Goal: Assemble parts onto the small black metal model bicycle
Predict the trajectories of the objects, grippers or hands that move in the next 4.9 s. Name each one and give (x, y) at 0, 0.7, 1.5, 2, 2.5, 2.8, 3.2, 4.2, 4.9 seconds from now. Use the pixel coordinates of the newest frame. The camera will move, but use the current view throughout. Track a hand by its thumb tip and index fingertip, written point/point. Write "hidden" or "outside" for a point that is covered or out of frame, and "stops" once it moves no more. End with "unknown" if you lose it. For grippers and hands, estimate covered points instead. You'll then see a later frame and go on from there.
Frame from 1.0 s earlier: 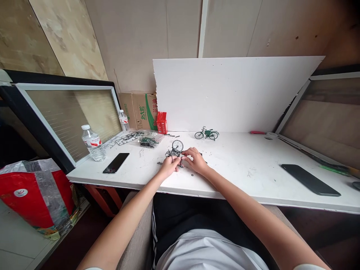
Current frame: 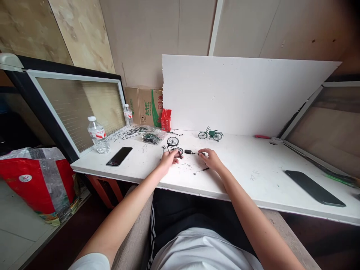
black model bicycle frame with front wheel: (172, 147) (157, 143) (159, 143) (158, 143) (159, 144) (159, 144) (160, 143) (170, 146) (170, 147)
small black chain guard and crank piece: hidden hidden (173, 161) (173, 162) (173, 156) (171, 156) (173, 157) (177, 153) (177, 154)
left hand: (179, 149)/(180, 153) (165, 146)/(165, 149) (166, 146)/(166, 150) (167, 146)/(166, 150) (167, 146)/(166, 150) (167, 147)/(166, 151) (167, 146)/(167, 150) (177, 151)/(176, 155) (178, 153)/(176, 155)
right hand: (201, 154)/(198, 152) (172, 164)/(168, 158) (175, 161)/(172, 161) (177, 163)/(172, 158) (176, 159)/(172, 157) (172, 158)/(172, 158) (174, 157)/(171, 156) (180, 152)/(181, 151) (180, 153)/(180, 152)

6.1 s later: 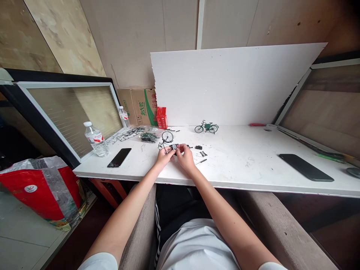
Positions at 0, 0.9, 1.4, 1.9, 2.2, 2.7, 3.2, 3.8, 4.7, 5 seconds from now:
black model bicycle frame with front wheel: (167, 143) (166, 144) (163, 143) (163, 143) (162, 142) (165, 143) (165, 142) (166, 142) (178, 149) (179, 150)
small black chain guard and crank piece: (174, 149) (174, 149) (171, 148) (171, 148) (171, 148) (173, 149) (173, 148) (174, 148) (186, 155) (186, 156)
left hand: (177, 150)/(174, 151) (176, 150)/(174, 152) (174, 149)/(173, 151) (175, 149)/(172, 151) (174, 149)/(172, 150) (176, 149)/(174, 151) (177, 150)/(174, 152) (177, 151)/(175, 153) (190, 157)/(188, 158) (190, 159)/(187, 160)
right hand: (178, 149)/(177, 148) (177, 150)/(177, 148) (174, 152)/(174, 149) (174, 153)/(174, 150) (173, 154)/(174, 148) (197, 150)/(195, 151) (200, 151)/(199, 157) (199, 152)/(198, 156) (190, 151)/(190, 153) (189, 154)/(190, 157)

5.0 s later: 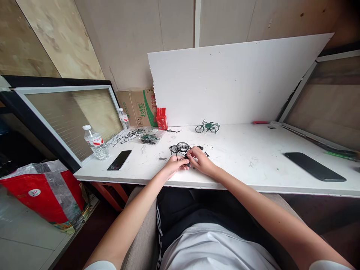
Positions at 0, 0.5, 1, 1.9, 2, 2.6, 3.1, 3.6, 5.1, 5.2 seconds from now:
small black-handled screwdriver: hidden hidden hidden hidden hidden hidden hidden (200, 165) (193, 157) (193, 157)
right hand: (189, 155)/(190, 158) (190, 157)/(189, 159) (190, 158)/(189, 160) (190, 159)/(186, 160) (190, 159)/(186, 160) (191, 160)/(187, 160) (192, 161)/(187, 159) (197, 160)/(195, 163) (195, 156)/(193, 156) (195, 156)/(192, 156)

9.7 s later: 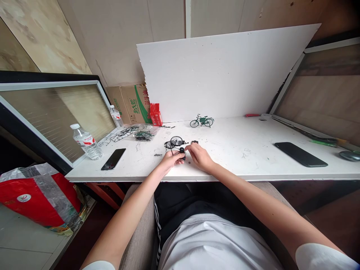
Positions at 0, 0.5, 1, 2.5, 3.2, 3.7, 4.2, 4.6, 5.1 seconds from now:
right hand: (190, 151)/(185, 152) (188, 153)/(184, 155) (188, 154)/(184, 155) (191, 152)/(186, 152) (192, 192)/(188, 203) (180, 183)/(180, 179) (178, 183)/(178, 177) (189, 194)/(192, 193) unknown

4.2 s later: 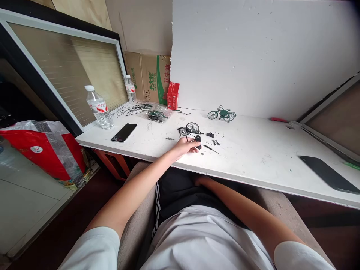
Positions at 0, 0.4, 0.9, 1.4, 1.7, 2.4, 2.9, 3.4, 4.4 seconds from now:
right hand: (184, 171)/(184, 165) (191, 183)/(196, 184) unknown

